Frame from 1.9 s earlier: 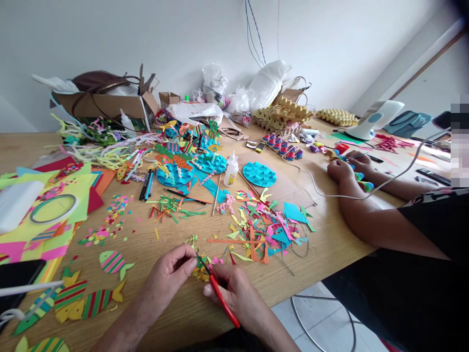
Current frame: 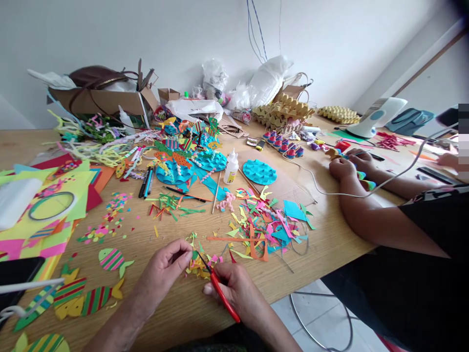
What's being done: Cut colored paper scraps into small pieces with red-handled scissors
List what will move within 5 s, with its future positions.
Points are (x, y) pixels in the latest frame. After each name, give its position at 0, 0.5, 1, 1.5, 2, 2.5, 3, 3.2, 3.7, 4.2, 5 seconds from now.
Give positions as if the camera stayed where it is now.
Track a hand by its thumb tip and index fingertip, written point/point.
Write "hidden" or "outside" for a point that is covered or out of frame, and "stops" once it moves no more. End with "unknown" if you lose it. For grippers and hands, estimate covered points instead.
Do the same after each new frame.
red-handled scissors: (215, 281) (214, 281) (215, 282) (220, 280) (214, 252) (216, 267) (207, 276) (208, 275) (210, 276) stops
left hand: (194, 254)/(193, 263) (199, 259)/(200, 271) (197, 258)/(193, 271) (192, 256)/(193, 265) (196, 261)/(195, 274) (192, 249)/(192, 258) (192, 248)/(192, 254) (192, 250)/(193, 258) (191, 249)/(192, 257) (188, 248)/(189, 257) (194, 254)/(194, 266)
right hand: (199, 285)/(225, 291) (196, 286)/(220, 289) (199, 288)/(224, 291) (203, 285)/(220, 288) (202, 262)/(206, 259) (200, 264)/(211, 270) (189, 277)/(212, 281) (191, 277)/(214, 281) (193, 278)/(218, 282) stops

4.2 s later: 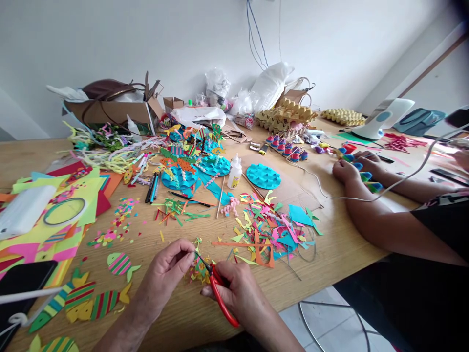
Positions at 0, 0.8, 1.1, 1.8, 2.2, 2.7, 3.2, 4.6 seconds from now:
red-handled scissors: (215, 283) (216, 284) (216, 284) (217, 286) (216, 285) (216, 285) (217, 284) (219, 257)
dark green paper scrap: (196, 254) (200, 257) (199, 257) (196, 257) (199, 259) (198, 259) (196, 257) (201, 263)
left hand: (193, 253)/(194, 262) (200, 259)/(200, 272) (199, 258)/(200, 269) (194, 259)/(196, 266) (199, 260)/(200, 273) (198, 260)/(199, 270) (195, 256)/(196, 266) (200, 263)/(200, 274)
right hand: (199, 282)/(224, 289) (199, 284)/(223, 290) (200, 284)/(225, 290) (200, 286)/(225, 293) (197, 287)/(222, 293) (199, 288)/(226, 295) (201, 286)/(226, 293) (202, 263)/(211, 266)

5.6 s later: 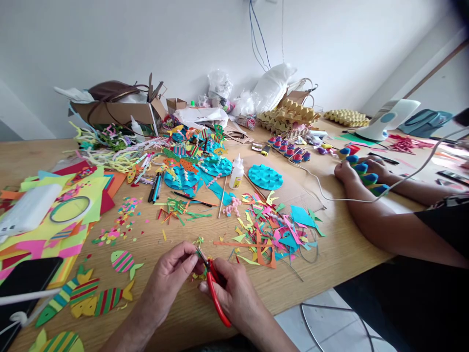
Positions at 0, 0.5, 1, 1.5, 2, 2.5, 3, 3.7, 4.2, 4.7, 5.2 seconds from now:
red-handled scissors: (212, 280) (213, 281) (215, 283) (219, 289) (224, 283) (222, 290) (244, 238) (240, 235) (252, 232) (253, 237) (239, 242)
dark green paper scrap: (199, 253) (198, 256) (195, 257) (177, 252) hidden hidden hidden hidden hidden hidden hidden
light green paper scrap: hidden hidden hidden hidden hidden hidden hidden hidden (239, 248) (232, 243) (219, 245)
left hand: (198, 256)/(204, 260) (197, 258)/(201, 262) (194, 257)/(200, 263) (176, 251)/(174, 262) (109, 228)/(106, 238) (116, 226)/(114, 234) (193, 270)/(197, 281) (200, 277)/(203, 288) (229, 240)/(244, 235) (223, 241)/(223, 247) (217, 247)/(215, 257)
right hand: (197, 280)/(216, 289) (198, 282)/(221, 291) (200, 283)/(221, 295) (209, 287)/(220, 289) (220, 283)/(225, 288) (228, 290)/(226, 293) (246, 236)/(242, 237) (243, 233)/(240, 235) (237, 244)/(240, 237) (233, 252)/(238, 238) (221, 244)/(230, 245)

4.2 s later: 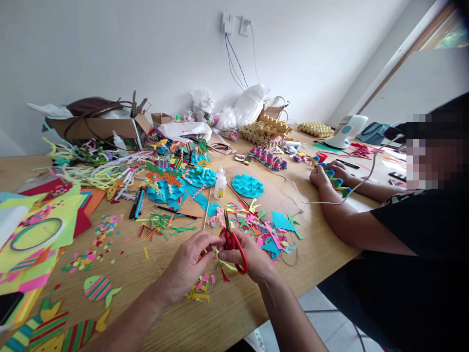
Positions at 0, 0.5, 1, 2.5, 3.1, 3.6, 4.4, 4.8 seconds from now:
red-handled scissors: (232, 242) (232, 246) (220, 252) (203, 289) (203, 290) (202, 292) stops
light green paper scrap: (221, 259) (213, 254) (200, 258) (188, 256) (185, 256) (185, 260) (184, 262) (183, 264)
left hand: (211, 251)/(225, 245) (205, 253)/(205, 259) (199, 260)/(197, 270) (187, 255)/(187, 262) (181, 255)/(184, 258) (187, 264)/(188, 271) (184, 265)/(184, 275) (183, 265)/(182, 270)
right hand: (218, 255)/(221, 247) (213, 263)/(219, 249) (202, 256)/(211, 256) (185, 286)/(207, 296) (186, 285)/(209, 297) (184, 290)/(205, 298) (185, 293)/(209, 300) (184, 293)/(211, 301)

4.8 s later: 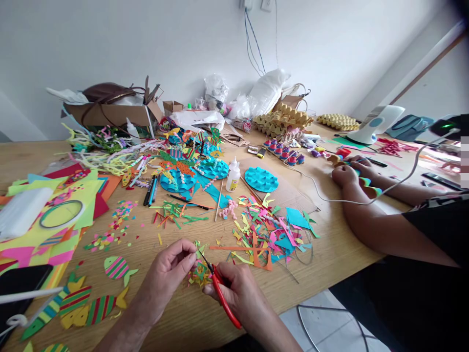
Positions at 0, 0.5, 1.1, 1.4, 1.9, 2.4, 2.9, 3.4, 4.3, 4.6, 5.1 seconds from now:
left hand: (198, 255)/(197, 259) (200, 256)/(198, 268) (199, 258)/(198, 266) (196, 257)/(196, 263) (196, 253)/(195, 259) (198, 258)/(196, 269) (195, 257)/(195, 266) (194, 257)/(194, 263) (202, 254)/(202, 263) stops
right hand: (199, 281)/(225, 292) (200, 285)/(219, 292) (199, 284)/(223, 292) (199, 284)/(224, 294) (198, 285)/(223, 293) (198, 285)/(221, 293) (200, 286)/(224, 294) (202, 287)/(221, 293) (196, 281)/(212, 292) (198, 280)/(212, 293) (199, 284)/(218, 295)

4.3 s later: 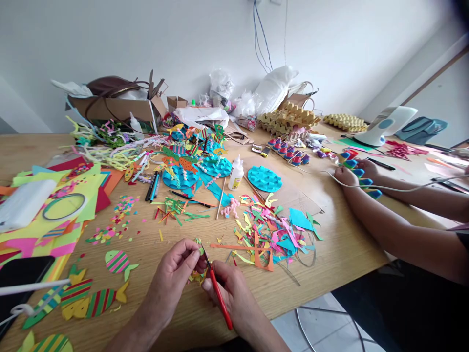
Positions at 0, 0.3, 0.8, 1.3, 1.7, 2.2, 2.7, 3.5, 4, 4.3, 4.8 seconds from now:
red-handled scissors: (216, 285) (216, 283) (215, 284) (221, 284) (222, 283) (223, 279) (243, 279) (295, 245) (284, 241) (301, 233) (334, 234)
light green paper scrap: (201, 251) (200, 251) (197, 252) (121, 222) hidden hidden hidden hidden hidden hidden hidden
left hand: (203, 252)/(203, 261) (202, 252)/(203, 261) (201, 253)/(200, 261) (124, 225)/(121, 230) (106, 232)/(105, 238) (123, 228)/(132, 228) (180, 257)/(195, 259) (198, 266)/(207, 263) (204, 271)/(209, 266) (200, 271)/(206, 264) (199, 268)/(202, 264)
right hand: (197, 279)/(212, 290) (199, 278)/(213, 291) (199, 283)/(218, 294) (213, 285)/(222, 291) (217, 284)/(224, 290) (220, 278)/(226, 278) (247, 277)/(244, 283) (295, 246)/(292, 242) (290, 243)/(281, 239) (298, 231)/(296, 236) (317, 222)/(318, 225)

